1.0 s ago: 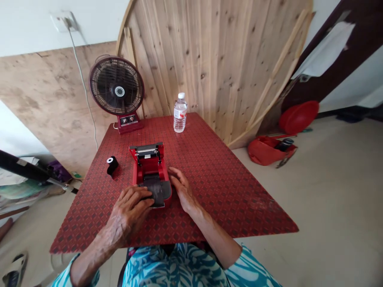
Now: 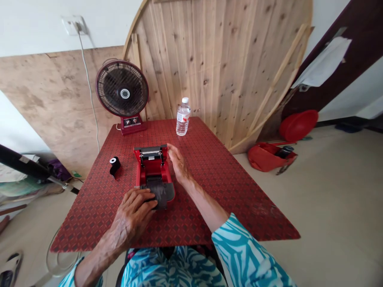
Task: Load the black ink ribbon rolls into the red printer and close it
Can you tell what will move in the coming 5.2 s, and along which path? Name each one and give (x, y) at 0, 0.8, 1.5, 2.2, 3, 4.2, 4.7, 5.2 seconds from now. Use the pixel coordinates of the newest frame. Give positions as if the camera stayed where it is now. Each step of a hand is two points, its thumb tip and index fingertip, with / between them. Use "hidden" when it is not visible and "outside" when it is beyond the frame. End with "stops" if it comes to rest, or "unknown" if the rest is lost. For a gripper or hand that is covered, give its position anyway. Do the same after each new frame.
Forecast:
black ink ribbon roll: (154, 181) hidden hidden (154, 172) (158, 180) (117, 148) (130, 153) (131, 154)
left hand: (153, 207)/(158, 204) (147, 201)/(146, 179) (138, 186)/(137, 172) (140, 186)/(140, 172) (158, 187)/(167, 185) (115, 145)/(113, 142) (130, 149)/(127, 145) (116, 166)/(117, 160)
right hand: (167, 151)/(163, 146) (169, 173)/(164, 164) (173, 180)/(171, 171) (173, 182)/(170, 176) stops

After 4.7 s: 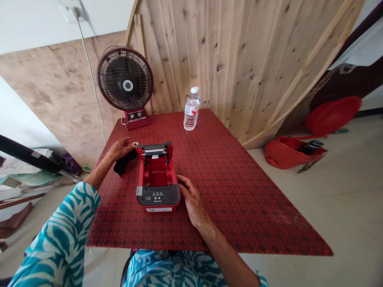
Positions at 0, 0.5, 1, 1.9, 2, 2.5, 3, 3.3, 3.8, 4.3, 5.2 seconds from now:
black ink ribbon roll: (117, 163) (117, 162) (114, 160) (135, 187) (137, 186) (127, 200) (142, 188) (156, 182) (160, 179) (160, 181) (161, 182)
left hand: (133, 146)/(130, 142) (119, 164)/(120, 157) (116, 158)/(117, 154) (130, 191)/(136, 173) (130, 191)/(136, 175) (117, 186)/(131, 174) (135, 182)/(142, 171) (156, 181)/(160, 173) (160, 182)/(168, 178) (160, 180)/(167, 177) (153, 180)/(157, 177)

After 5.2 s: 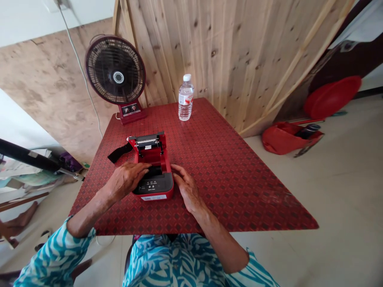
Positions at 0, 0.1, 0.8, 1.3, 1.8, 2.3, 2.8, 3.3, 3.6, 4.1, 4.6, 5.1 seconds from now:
left hand: (147, 170)/(151, 167) (146, 169)/(151, 166) (148, 174)/(151, 174) (147, 164)/(150, 165) (147, 182)/(153, 180) (150, 194)/(154, 193) (151, 199)/(156, 194) (150, 200)/(155, 195) (150, 199)/(155, 195) (144, 196)/(147, 184) (137, 189)/(141, 175) (135, 176)/(135, 159)
right hand: (173, 173)/(169, 165) (173, 173)/(169, 165) (173, 173)/(169, 165) (173, 173)/(169, 166) (173, 173)/(169, 166) (172, 173)/(169, 166) (173, 161)/(169, 153) (166, 133)/(159, 134) (167, 161)/(164, 158) (166, 164)/(164, 150) (167, 164)/(165, 153) (170, 166)/(167, 156)

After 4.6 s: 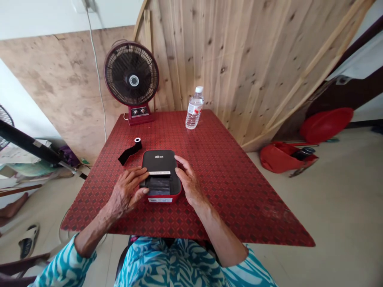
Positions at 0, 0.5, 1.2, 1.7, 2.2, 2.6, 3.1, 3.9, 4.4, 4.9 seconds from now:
black ink ribbon roll: hidden hidden (157, 170) (157, 170) (159, 168) (159, 168) (116, 138) (130, 139) stops
left hand: (146, 188)/(150, 175) (144, 175)/(144, 159) (144, 177)/(144, 161) (148, 171)/(152, 167) (157, 170)/(166, 167) (158, 170)/(165, 164) (117, 141)/(116, 132) (131, 140)/(131, 135) (105, 172)/(102, 162) (106, 189)/(107, 179)
right hand: (176, 167)/(174, 156) (179, 170)/(176, 160) (186, 172)/(179, 165) (185, 172)/(177, 167) (184, 172)/(176, 167) (183, 173)/(176, 168) (182, 173)/(177, 169) (180, 173)/(176, 168) (180, 174)/(179, 166) (212, 199)/(210, 188)

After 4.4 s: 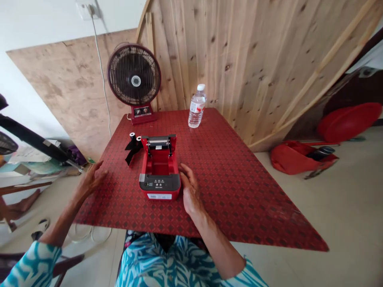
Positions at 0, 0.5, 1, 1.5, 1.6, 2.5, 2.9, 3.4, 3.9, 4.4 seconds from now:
black ink ribbon roll: (139, 143) (139, 143) (139, 143) (139, 143) (139, 143) (139, 143) (135, 146) (126, 153) (152, 162) (163, 164)
left hand: (108, 169)/(105, 160) (108, 185)/(110, 177) (113, 195)/(116, 178) (113, 206)/(117, 189) (113, 206)/(117, 189) (125, 154)/(129, 149) (148, 143)/(146, 139) (122, 155)/(125, 146) (146, 165)/(156, 160) (162, 165)/(168, 162)
right hand: (180, 172)/(179, 164) (213, 198)/(211, 187) (224, 201)/(220, 191) (217, 209)/(212, 198) (214, 211)/(209, 199) (211, 209)/(208, 199) (213, 209)/(209, 200) (212, 207)/(208, 199) (212, 204)/(207, 198) (213, 204)/(208, 196)

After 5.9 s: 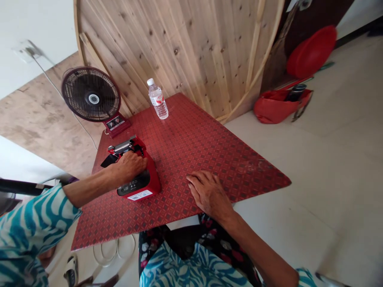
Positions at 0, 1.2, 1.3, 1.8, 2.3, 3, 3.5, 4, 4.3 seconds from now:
red printer with black lid: (135, 170) (135, 170) (135, 170) (135, 170) (135, 170) (136, 173) (136, 179) stops
left hand: (140, 166)/(141, 168) (115, 180)/(119, 171) (120, 185)/(122, 170) (135, 196)/(138, 189) (136, 200)/(140, 193) (137, 205)/(140, 199) (120, 204)/(124, 184) (122, 194)/(128, 182) (122, 193)/(129, 183)
right hand: (192, 184)/(187, 179) (192, 186)/(188, 181) (192, 186)/(188, 181) (192, 188)/(188, 182) (154, 147)/(155, 141) (142, 138)/(141, 140) (149, 168)/(150, 164) (148, 170)/(149, 158) (148, 170)/(146, 156)

